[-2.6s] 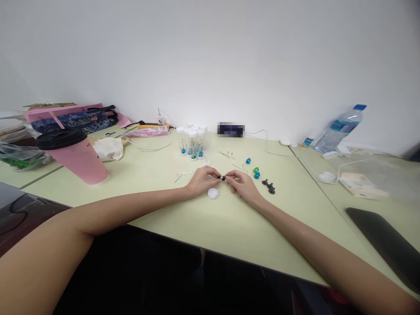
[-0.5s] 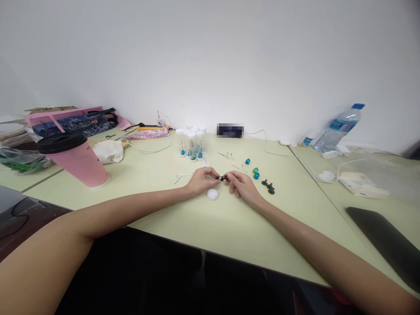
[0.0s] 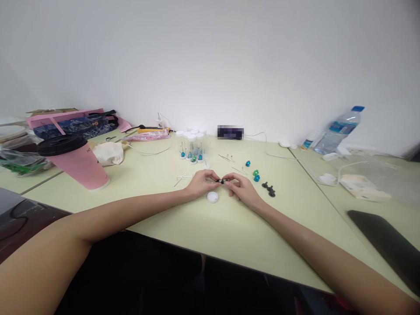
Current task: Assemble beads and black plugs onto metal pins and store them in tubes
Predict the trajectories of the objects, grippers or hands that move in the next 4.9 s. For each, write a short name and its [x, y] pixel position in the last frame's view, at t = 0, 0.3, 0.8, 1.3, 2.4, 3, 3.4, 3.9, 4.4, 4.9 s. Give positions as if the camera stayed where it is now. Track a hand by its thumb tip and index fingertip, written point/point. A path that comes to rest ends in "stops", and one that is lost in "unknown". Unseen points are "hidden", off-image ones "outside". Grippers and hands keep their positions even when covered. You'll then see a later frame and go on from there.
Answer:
right hand: [225, 182]/[223, 181] [224, 182]/[222, 181] [225, 181]/[224, 181] [226, 179]/[223, 180] [231, 173]/[226, 181] [225, 187]/[225, 187] [225, 186]/[225, 190] [228, 184]/[234, 190] [227, 184]/[235, 190] [226, 186]/[224, 184]

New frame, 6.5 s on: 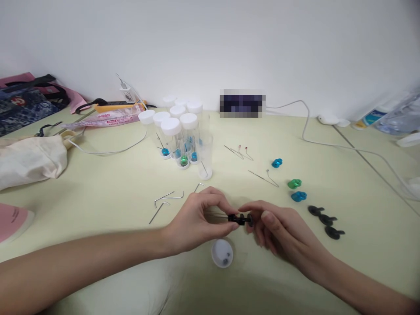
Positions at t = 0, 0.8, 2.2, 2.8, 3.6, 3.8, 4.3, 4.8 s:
right hand: [259, 210]/[242, 218] [262, 206]/[244, 213] [262, 205]/[249, 217] [262, 205]/[251, 215] [261, 207]/[254, 226] [262, 205]/[252, 219] stops

